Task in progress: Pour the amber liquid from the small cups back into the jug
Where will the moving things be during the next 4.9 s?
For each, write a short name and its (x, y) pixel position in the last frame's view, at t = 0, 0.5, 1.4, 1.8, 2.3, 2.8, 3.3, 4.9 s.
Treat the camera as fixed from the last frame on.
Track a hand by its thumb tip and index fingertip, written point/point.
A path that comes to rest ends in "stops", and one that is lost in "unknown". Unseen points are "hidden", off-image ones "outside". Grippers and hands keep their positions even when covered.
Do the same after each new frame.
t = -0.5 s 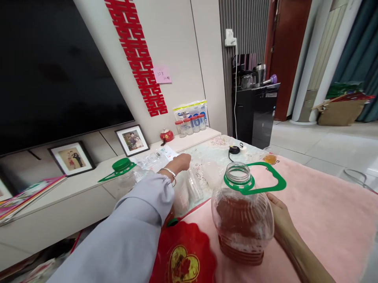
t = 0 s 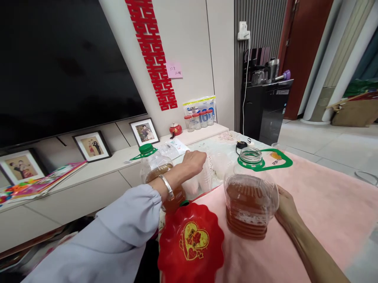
left hand: (205, 167)/(202, 163) (210, 170)/(207, 165) (214, 157)/(212, 154) (219, 162)/(218, 157) (215, 165)/(214, 161) (216, 167)/(214, 163) (216, 166)/(213, 162) (218, 169)/(214, 166)
right hand: (261, 186)/(261, 186) (260, 186)/(262, 186) (265, 188)/(268, 191) stops

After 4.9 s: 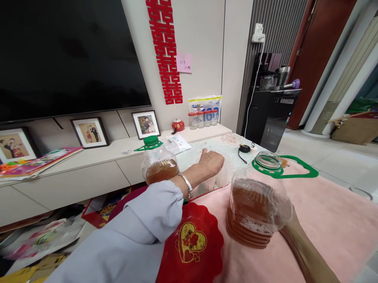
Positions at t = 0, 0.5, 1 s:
small clear plastic cup: (221, 173) (223, 170) (205, 194)
left hand: (222, 171)/(218, 167) (225, 160)/(221, 159) (198, 187)/(199, 192)

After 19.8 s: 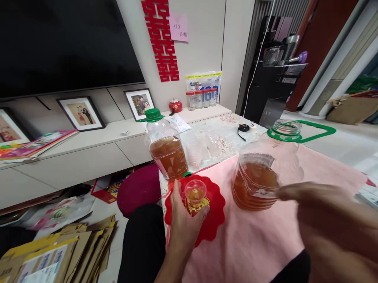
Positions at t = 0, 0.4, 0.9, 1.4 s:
small clear plastic cup: (196, 195) (194, 195) (194, 195) (199, 207)
left hand: (206, 201)/(175, 180) (207, 196)/(178, 178) (200, 194)/(178, 177) (203, 210)/(182, 183)

